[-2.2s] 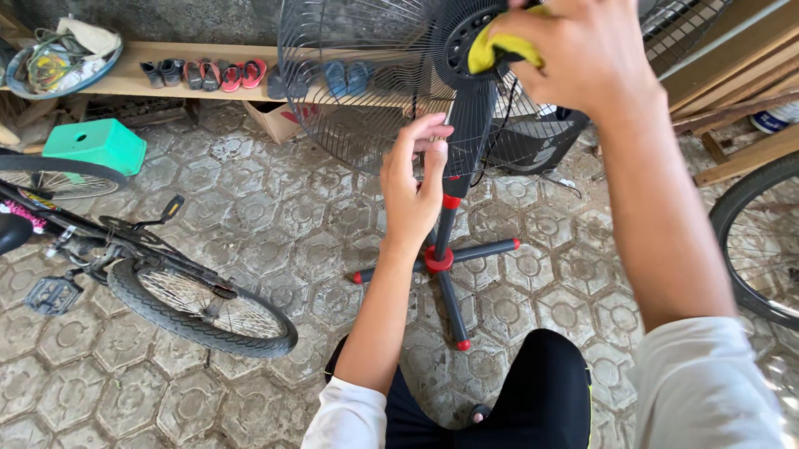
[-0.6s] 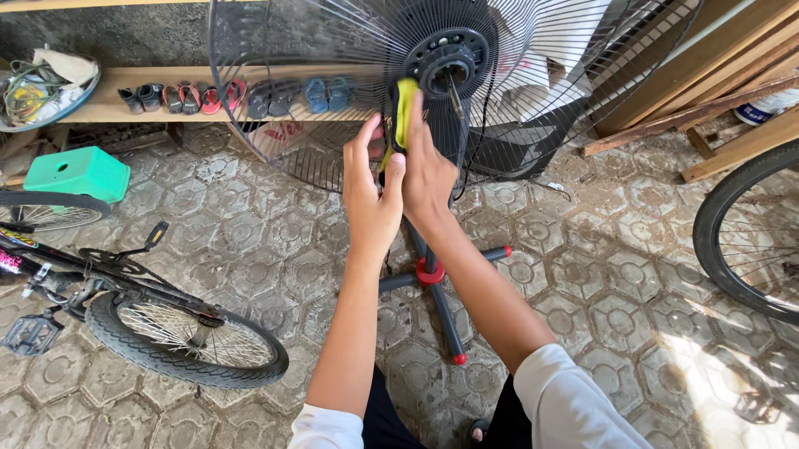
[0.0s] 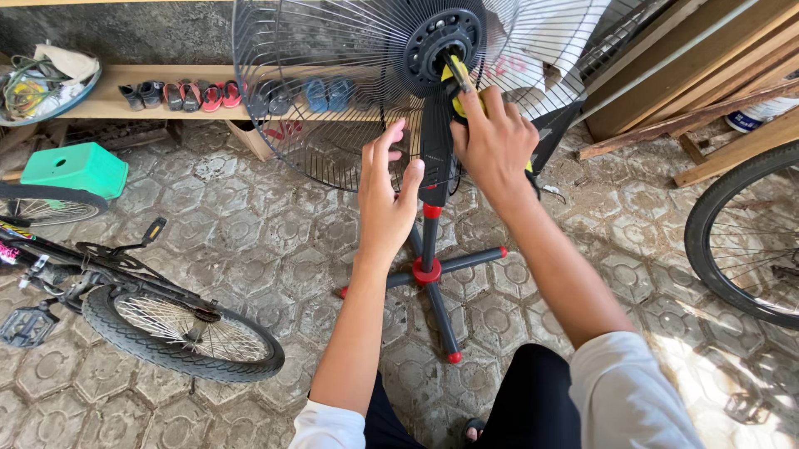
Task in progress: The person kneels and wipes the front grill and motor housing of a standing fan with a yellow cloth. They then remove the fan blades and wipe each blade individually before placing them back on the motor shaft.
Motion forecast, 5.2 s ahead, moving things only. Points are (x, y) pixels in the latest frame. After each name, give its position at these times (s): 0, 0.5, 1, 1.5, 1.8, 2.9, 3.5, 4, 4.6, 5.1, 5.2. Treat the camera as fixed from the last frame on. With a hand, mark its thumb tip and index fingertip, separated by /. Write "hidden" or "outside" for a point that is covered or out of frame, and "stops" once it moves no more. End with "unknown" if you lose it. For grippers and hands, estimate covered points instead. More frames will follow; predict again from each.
yellow cloth with dark backing: (462, 94) (442, 158) (320, 104) (310, 135) (316, 143) (462, 147) (506, 126) (565, 49) (495, 3) outside outside
left hand: (421, 162)/(401, 122) (378, 168)/(370, 145) (287, 156)/(262, 138) (277, 157)/(258, 137) (284, 161)/(263, 144) (420, 190)/(403, 147) (443, 182)/(419, 138) (441, 181)/(415, 139) (460, 109)/(461, 88) (469, 110)/(466, 98) (463, 113)/(460, 101)
right hand: (460, 122)/(465, 85) (461, 150)/(458, 120) (319, 138)/(317, 105) (300, 156)/(302, 125) (318, 158)/(313, 139) (467, 147)/(462, 138) (485, 128)/(483, 119) (565, 54)/(562, 39) (482, 17)/(486, 6) outside (407, 4)/outside

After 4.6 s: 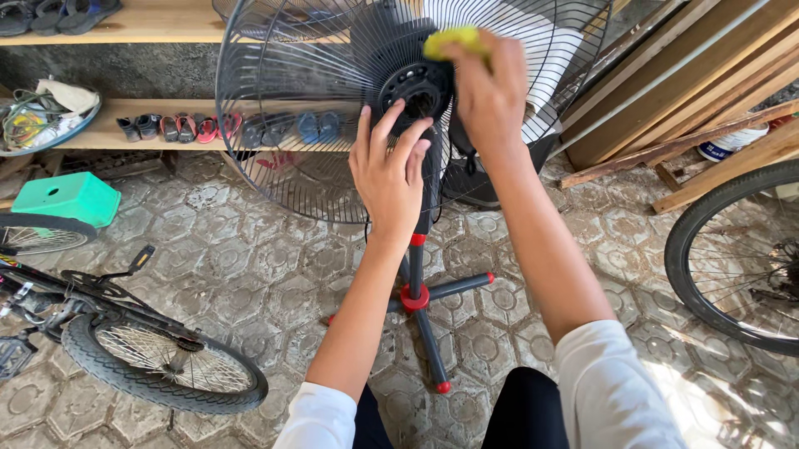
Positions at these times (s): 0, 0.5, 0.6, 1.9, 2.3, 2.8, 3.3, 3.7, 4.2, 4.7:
yellow cloth with dark backing: (454, 47) (463, 20) (430, 30) (370, 12) (460, 104) (476, 113) (453, 160) (436, 182) (451, 185) (460, 173)
left hand: (429, 139)/(428, 120) (437, 140)/(434, 129) (432, 142)/(428, 132) (420, 148)/(419, 140) (419, 138)/(420, 127) (427, 138)/(425, 127) (414, 154)/(404, 130) (402, 208)/(396, 181) (396, 215)/(405, 201) (399, 215)/(404, 206)
right hand: (444, 59)/(446, 50) (410, 4)/outside (374, 49)/(353, 34) (342, 37)/(319, 31) (442, 106)/(441, 93) (468, 122)/(467, 110) (442, 178)/(436, 165) (422, 195)/(416, 187) (429, 198)/(422, 182) (429, 173)/(435, 178)

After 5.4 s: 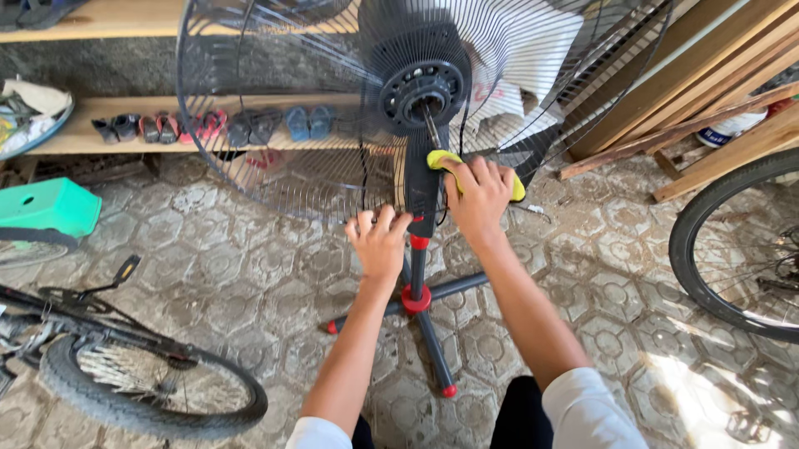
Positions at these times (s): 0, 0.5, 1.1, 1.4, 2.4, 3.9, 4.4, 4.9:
yellow cloth with dark backing: (472, 173) (460, 171) (465, 171) (474, 168) hidden outside outside outside
left hand: (402, 222)/(408, 217) (401, 224)/(408, 220) (401, 228)/(412, 215) (412, 225)/(430, 190) unknown
right hand: (441, 176)/(439, 174) (429, 175)/(431, 171) (440, 179)/(435, 171) (482, 161)/(481, 146) unknown

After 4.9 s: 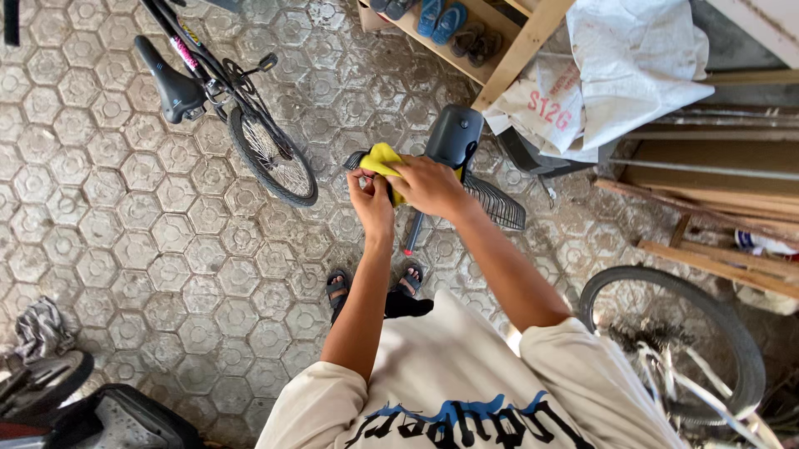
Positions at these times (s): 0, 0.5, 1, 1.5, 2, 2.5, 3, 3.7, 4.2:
yellow cloth with dark backing: (387, 166) (474, 189) (477, 198) (421, 174) (480, 207) (471, 193) (495, 176) (495, 184) (514, 210)
left hand: (379, 173)/(371, 171) (439, 196)/(428, 177) (445, 194)/(445, 184) (431, 203)/(418, 195) (442, 197)/(435, 191) (443, 204)/(437, 189) (451, 199)/(429, 184) (451, 198)/(441, 187) (498, 220)/(482, 216)
right hand: (388, 177)/(385, 160) (465, 206)/(452, 191) (471, 197)/(471, 197) (429, 177)/(419, 167) (474, 213)/(472, 191) (478, 230)/(480, 203) (503, 198)/(502, 176) (510, 201)/(503, 189) (531, 229)/(508, 215)

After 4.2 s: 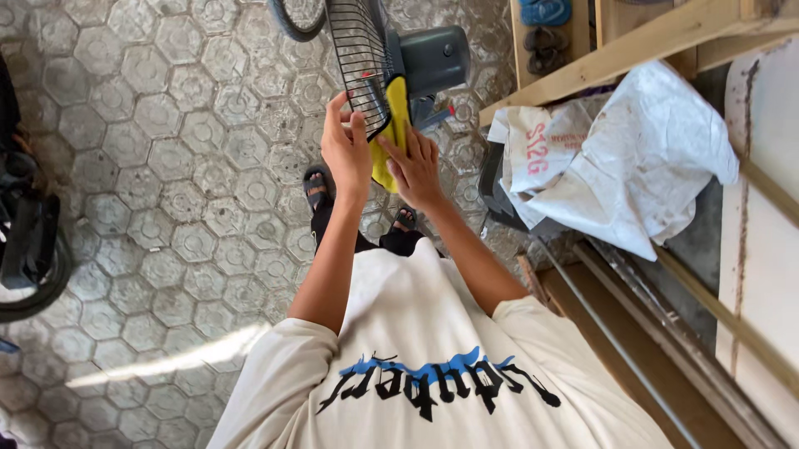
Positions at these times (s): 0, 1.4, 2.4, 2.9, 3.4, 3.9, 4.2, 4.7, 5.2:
yellow cloth with dark backing: (392, 135) (438, 32) (425, 24) (432, 3) (426, 29) (441, 26) (437, 46) (484, 98) (490, 163)
left hand: (358, 111)/(347, 92) (441, 84)/(437, 71) (455, 55)/(435, 30) (444, 68)/(435, 39) (447, 77)/(415, 41) (436, 83)/(420, 36) (426, 85)/(406, 42) (433, 100)/(422, 61) (481, 188)/(480, 166)
right hand: (388, 163)/(384, 137) (428, 75)/(407, 18) (441, 58)/(409, 17) outside (403, 16)/(405, 50) (427, 52)/(419, 24) (423, 76)/(408, 28) (493, 103)/(486, 96) (495, 161)/(495, 129)

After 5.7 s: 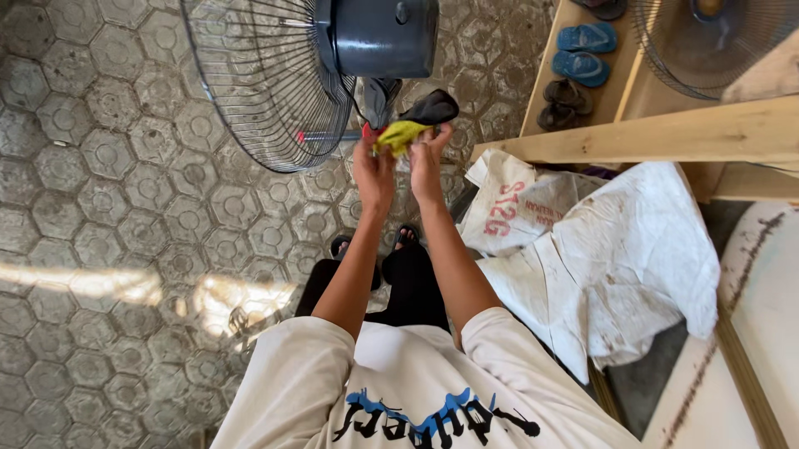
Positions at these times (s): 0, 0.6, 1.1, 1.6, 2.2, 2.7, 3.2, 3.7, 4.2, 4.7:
yellow cloth with dark backing: (415, 125) (382, 87) (388, 84) (389, 76) (393, 97) (381, 103) (371, 112) (379, 91) (378, 111) (383, 116)
left hand: (386, 145)/(381, 136) (403, 135)/(388, 104) (403, 106)/(371, 91) (397, 100)/(376, 93) (390, 125)/(377, 103) (385, 141)/(366, 109) (403, 138)/(366, 119) (370, 139)/(361, 123) (375, 134)/(363, 116) (379, 138)/(365, 116)
right hand: (418, 143)/(435, 113) (402, 66)/(400, 43) (402, 74)/(396, 48) (403, 51)/(397, 37) (401, 91)/(406, 76) (401, 87)/(409, 64) (381, 113)/(401, 94) (371, 90)/(401, 82) (367, 108)/(395, 103) (371, 109)/(390, 93)

